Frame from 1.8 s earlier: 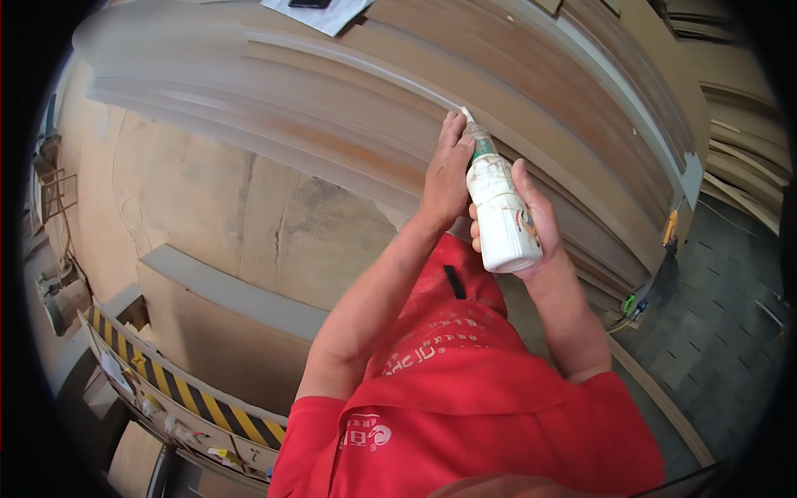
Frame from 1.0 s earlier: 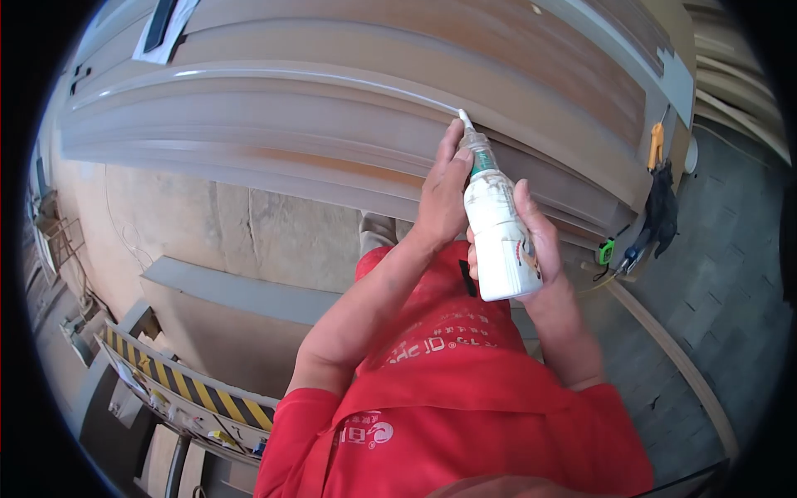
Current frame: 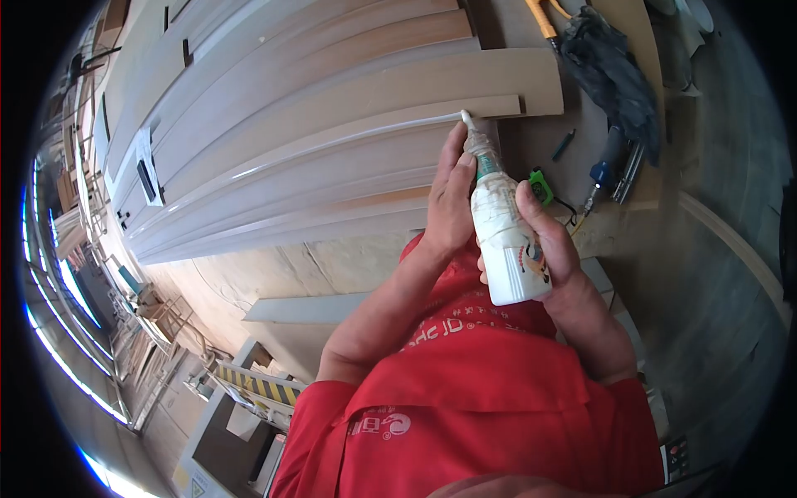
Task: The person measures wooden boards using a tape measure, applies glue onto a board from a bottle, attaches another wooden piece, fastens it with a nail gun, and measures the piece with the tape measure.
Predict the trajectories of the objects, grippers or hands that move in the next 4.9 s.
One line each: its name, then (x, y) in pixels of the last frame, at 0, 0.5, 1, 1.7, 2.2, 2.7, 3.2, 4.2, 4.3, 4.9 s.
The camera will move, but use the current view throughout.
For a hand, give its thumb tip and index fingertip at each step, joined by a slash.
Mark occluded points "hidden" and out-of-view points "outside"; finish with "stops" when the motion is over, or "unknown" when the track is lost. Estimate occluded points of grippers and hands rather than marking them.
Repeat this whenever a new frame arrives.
white glue bottle: (502, 227) (506, 225) (492, 220) (228, 277) (205, 242) (215, 239) (266, 227) (489, 213) (484, 218) (274, 225)
left hand: (467, 159)/(463, 126) (487, 152)/(485, 124) (437, 204)/(438, 186) (271, 217)/(291, 207) (252, 203)/(269, 199) (272, 196)/(295, 188) (315, 185)/(349, 173) (467, 152)/(482, 172) (456, 154)/(476, 167) (301, 182)/(336, 170)
right hand: (534, 181)/(482, 207) (548, 186)/(493, 205) (553, 156)/(491, 189) (266, 224)/(271, 246) (242, 199)/(249, 224) (258, 201)/(263, 218) (318, 188)/(313, 208) (535, 181)/(479, 208) (534, 176)/(467, 209) (343, 171)/(308, 216)

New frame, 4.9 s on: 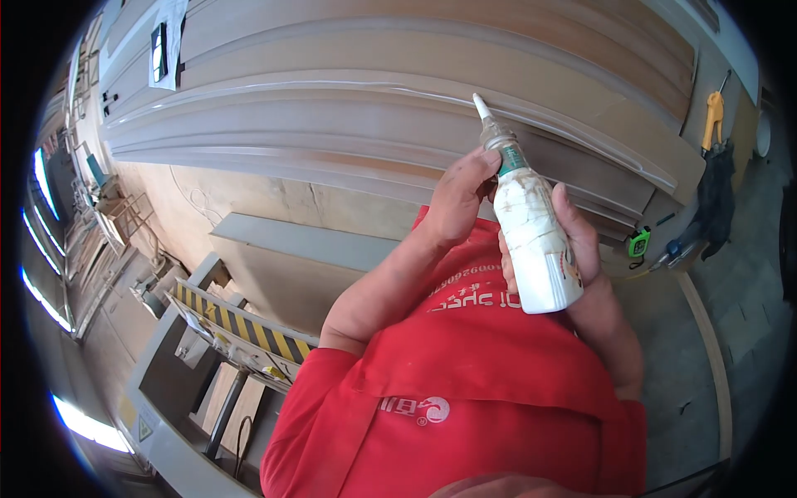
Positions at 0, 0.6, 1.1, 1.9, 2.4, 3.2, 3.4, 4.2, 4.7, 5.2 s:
white glue bottle: (529, 224) (403, 194) (474, 221) (760, 216) (755, 174) (756, 229) stops
long narrow wooden strip: (361, 81) (361, 81) (361, 81) (361, 81) (361, 81) (361, 81) (361, 81) (504, 94) (383, 79) (347, 221)
left hand: (492, 154)/(514, 155) (396, 134)/(439, 130) (465, 151)/(496, 152) (579, 225)/(580, 213) (583, 258)/(572, 236) (591, 276)/(581, 250) (585, 276)/(574, 251) (573, 257)/(563, 236) (312, 158)/(335, 150) (174, 163)/(178, 134)
right hand: (567, 181)/(503, 204) (468, 150)/(412, 183) (531, 180)/(471, 205) (750, 191)/(757, 192) (743, 152)/(757, 164) (670, 212)/(689, 201) (668, 215)/(686, 204) (682, 222)/(691, 208) (700, 349)/(719, 324) (680, 365)/(696, 343)

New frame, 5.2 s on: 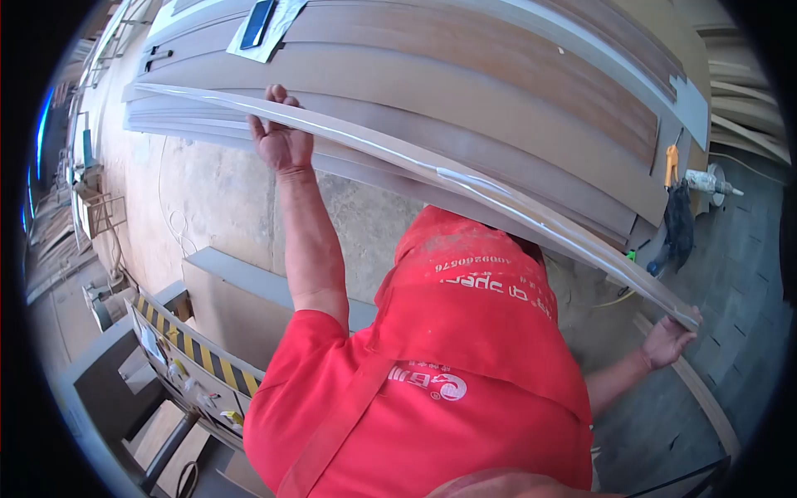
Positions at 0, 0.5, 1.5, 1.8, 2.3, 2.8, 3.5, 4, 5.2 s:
long narrow wooden strip: (405, 154) (473, 169) (491, 151) (493, 150) (486, 150) (455, 132) (452, 126) (456, 127) (459, 127)
left hand: (249, 115)/(270, 90) (257, 104)/(263, 96) (302, 80)/(296, 108) (306, 82)/(300, 108) (308, 98)/(304, 96) (356, 95)/(348, 115) (364, 90)/(354, 110) (365, 87)/(354, 107) (371, 86)/(357, 108)
right hand: (693, 340)/(700, 314) (654, 262)/(651, 258) (636, 220)/(635, 220) (636, 220)/(636, 219) (635, 221)/(634, 222) (647, 235)/(647, 233) stops

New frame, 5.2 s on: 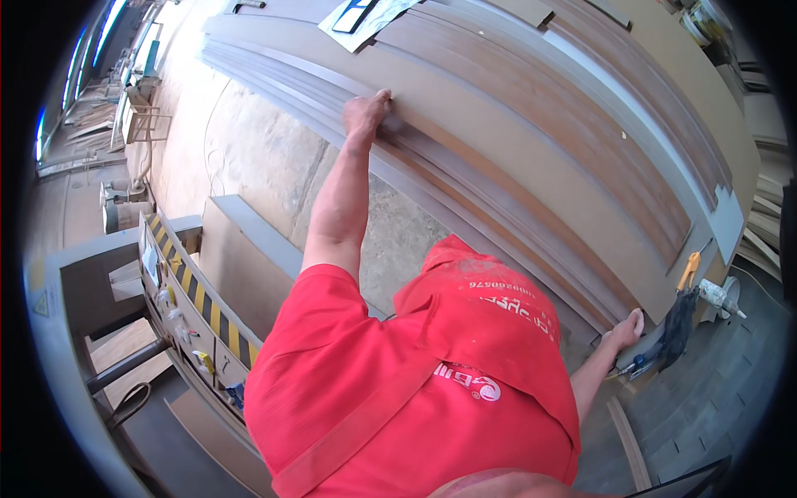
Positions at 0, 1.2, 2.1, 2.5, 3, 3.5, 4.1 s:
long narrow wooden strip: (461, 148) (564, 241) (564, 241) (564, 241) (564, 241) (555, 234) (551, 228)
green tape measure: hidden (626, 360) (603, 329) (599, 324) (598, 316) (589, 310) hidden
left hand: (389, 93)/(374, 110) (552, 232)/(542, 238) (620, 343)/(619, 335) (614, 337)/(615, 330) (609, 333)/(612, 324) (595, 321)/(606, 315) unknown
right hand: (638, 310)/(639, 310) (611, 354)/(631, 351) (636, 336)/(642, 335) (634, 327)/(640, 325) stops

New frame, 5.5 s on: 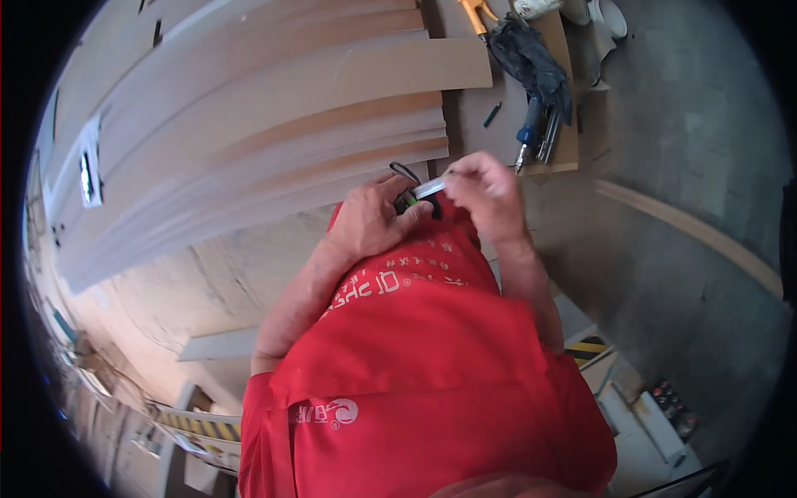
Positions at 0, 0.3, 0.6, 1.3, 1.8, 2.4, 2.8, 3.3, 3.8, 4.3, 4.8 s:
green tape measure: (410, 199) (395, 211) (430, 170) (445, 147) stops
left hand: (418, 210)/(411, 184) (404, 215)/(405, 188) (436, 172)/(431, 156) (452, 154)/(437, 132) (453, 154)/(439, 134) (451, 152)/(440, 133) stops
right hand: (450, 173)/(453, 170) (497, 86)/(499, 88) (453, 69)/(458, 68) (436, 94)/(446, 99) stops

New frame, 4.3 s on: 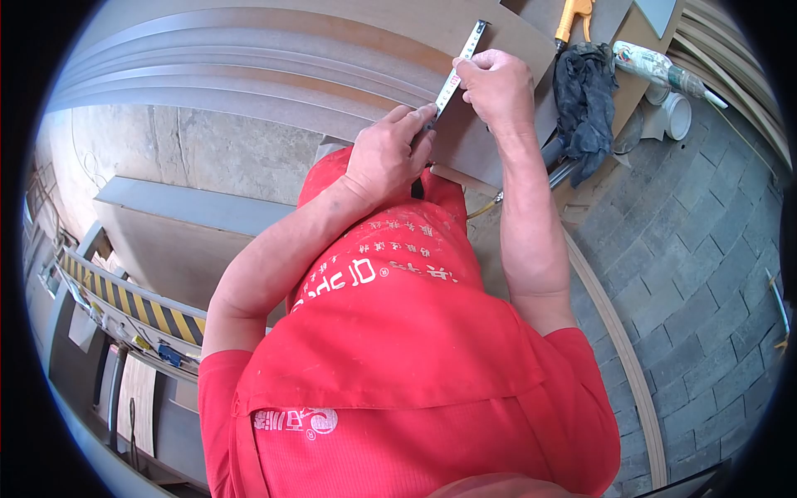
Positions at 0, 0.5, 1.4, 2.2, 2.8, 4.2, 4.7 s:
long narrow wooden strip: (261, 19) (261, 19) (261, 19) (246, 22) (236, 25) stops
green tape measure: (427, 124) (427, 124) (409, 130) hidden hidden (331, 139) (331, 139)
left hand: (428, 134)/(431, 109) (428, 135)/(431, 110) (419, 129)/(423, 104) (378, 71)/(386, 46) (427, 70)/(450, 51) stops
right hand: (459, 61)/(465, 72) (459, 60)/(463, 72) (462, 70)/(467, 71) (454, 86)/(469, 78) (458, 77)/(464, 76) stops

